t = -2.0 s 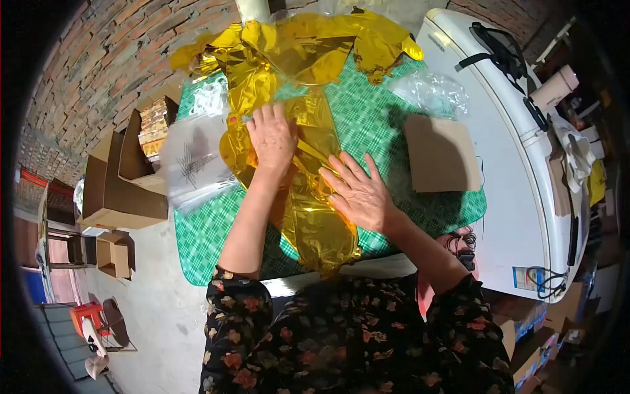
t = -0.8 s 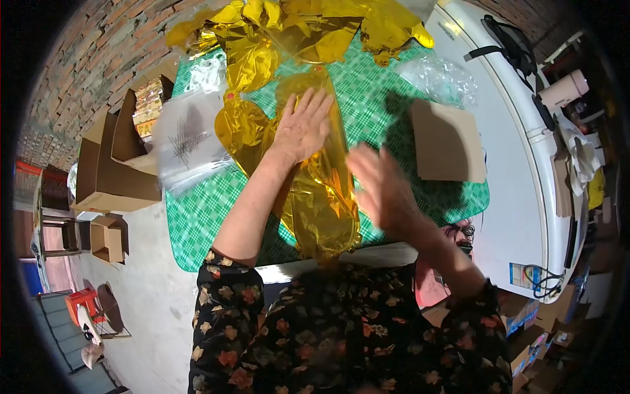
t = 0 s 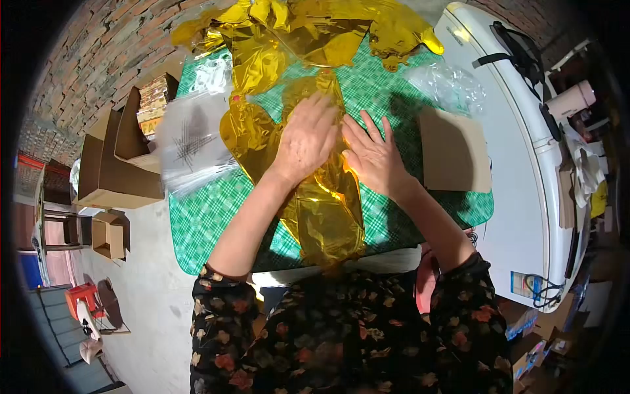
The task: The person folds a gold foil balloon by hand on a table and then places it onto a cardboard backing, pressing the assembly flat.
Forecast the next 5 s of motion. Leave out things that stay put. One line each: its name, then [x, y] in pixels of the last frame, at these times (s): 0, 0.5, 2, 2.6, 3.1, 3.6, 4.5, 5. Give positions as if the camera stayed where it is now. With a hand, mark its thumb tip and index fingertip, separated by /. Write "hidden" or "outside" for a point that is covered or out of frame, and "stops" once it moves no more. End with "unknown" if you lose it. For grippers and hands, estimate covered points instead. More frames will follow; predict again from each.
gold foil balloon: [315, 179] [316, 187] [312, 171] [306, 172] [296, 177] [306, 170] [321, 167] [322, 168]
left hand: [337, 130]/[337, 99] [340, 155]/[330, 122] [336, 157]/[330, 123] [294, 163]/[267, 129] [244, 182]/[247, 171] [269, 149]/[277, 142] [310, 142]/[307, 119] [313, 146]/[310, 128]
right hand: [348, 154]/[346, 128] [349, 152]/[342, 128] [332, 160]/[327, 134] [314, 136]/[313, 114] [302, 153]/[302, 132] [300, 154]/[298, 133] [331, 122]/[336, 102] [324, 132]/[325, 110]

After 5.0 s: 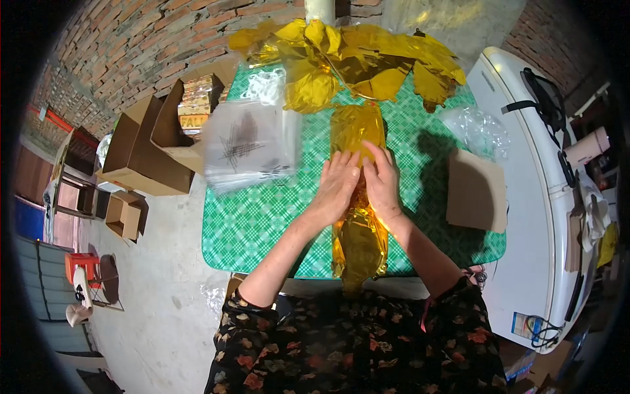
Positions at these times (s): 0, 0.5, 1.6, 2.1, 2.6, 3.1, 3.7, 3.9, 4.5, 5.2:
left hand: [355, 170]/[353, 153] [347, 194]/[345, 164] [334, 268]/[329, 257] [350, 186]/[349, 156] [356, 191]/[355, 161] [358, 194]/[354, 163] [349, 238]/[358, 205] [350, 251]/[361, 215] [368, 238]/[378, 203] [367, 237]/[377, 202]
right hand: [366, 159]/[368, 140] [366, 164]/[365, 147] [362, 163]/[364, 145] [363, 164]/[364, 147] [371, 153]/[372, 136] [335, 156]/[325, 136] [332, 162]/[325, 136] [331, 162]/[324, 135] [337, 159]/[328, 132] [399, 205]/[395, 185]

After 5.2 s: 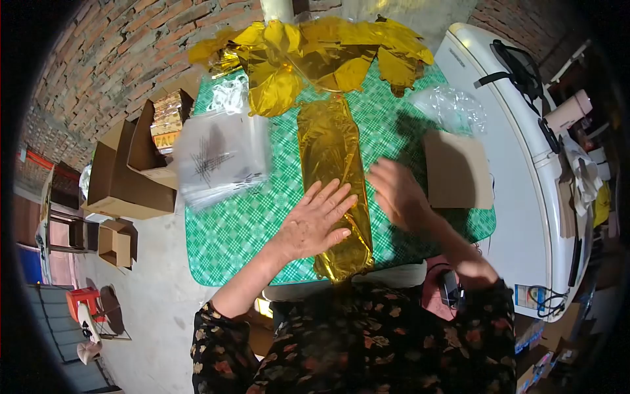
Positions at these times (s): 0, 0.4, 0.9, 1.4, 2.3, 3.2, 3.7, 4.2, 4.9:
gold foil balloon: [334, 181] [338, 188] [336, 190] [337, 192] [339, 201] stops
left hand: [349, 233]/[354, 196] [340, 188]/[346, 154] [340, 171]/[345, 143] [343, 174]/[345, 143] [347, 188]/[351, 156] unknown
right hand: [378, 196]/[369, 176] [380, 271]/[378, 238] [366, 275]/[361, 242] [354, 269]/[346, 259] [348, 291]/[340, 284] [369, 264]/[358, 252] [367, 252]/[356, 236] [361, 215]/[346, 197] [362, 135]/[360, 122]

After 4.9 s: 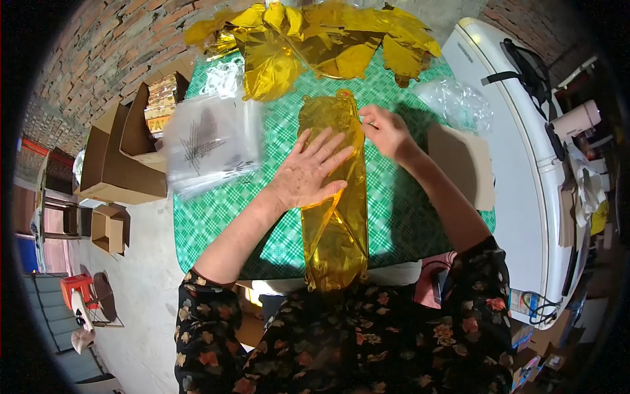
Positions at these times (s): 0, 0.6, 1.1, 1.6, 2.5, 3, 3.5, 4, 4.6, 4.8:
right hand: [362, 125]/[361, 111] [351, 120]/[346, 103] [343, 108]/[339, 107] [336, 113]/[336, 106] [345, 162]/[340, 133] [355, 136]/[354, 108] [375, 267]/[368, 230] [361, 258]/[353, 230] [355, 208]/[341, 189] [354, 207]/[339, 186]

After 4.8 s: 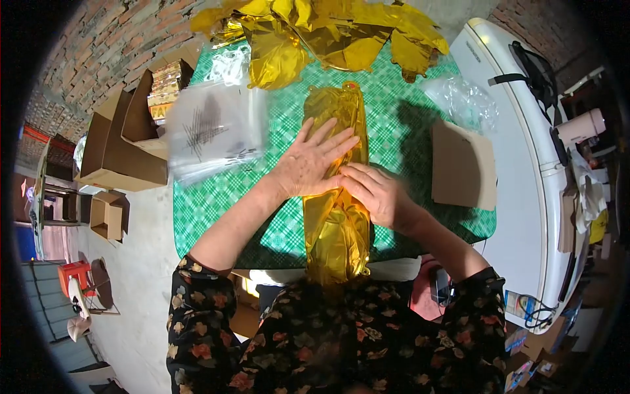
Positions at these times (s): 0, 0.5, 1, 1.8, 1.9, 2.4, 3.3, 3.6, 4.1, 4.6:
left hand: [347, 182]/[356, 139] [345, 181]/[355, 136] [345, 180]/[356, 141] [339, 163]/[355, 131] [343, 149]/[358, 122] [333, 152]/[350, 125] [292, 208]/[316, 171] [303, 193]/[325, 167] [308, 184]/[319, 169] [312, 190]/[321, 177]

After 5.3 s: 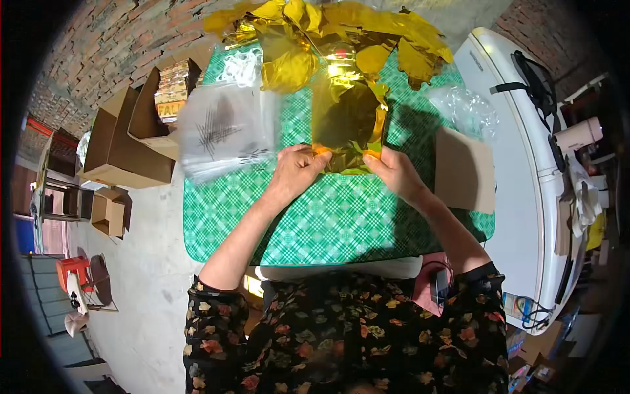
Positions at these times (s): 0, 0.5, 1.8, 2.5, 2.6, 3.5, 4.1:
left hand: [328, 159]/[311, 174] [318, 171]/[314, 164] [318, 160]/[311, 160] [315, 168]/[309, 163] [315, 170]/[308, 164] [315, 168]/[310, 162] [356, 167]/[351, 127]
right hand: [363, 159]/[366, 159] [366, 153]/[372, 159] [372, 163]/[380, 162] [371, 163]/[379, 165] stops

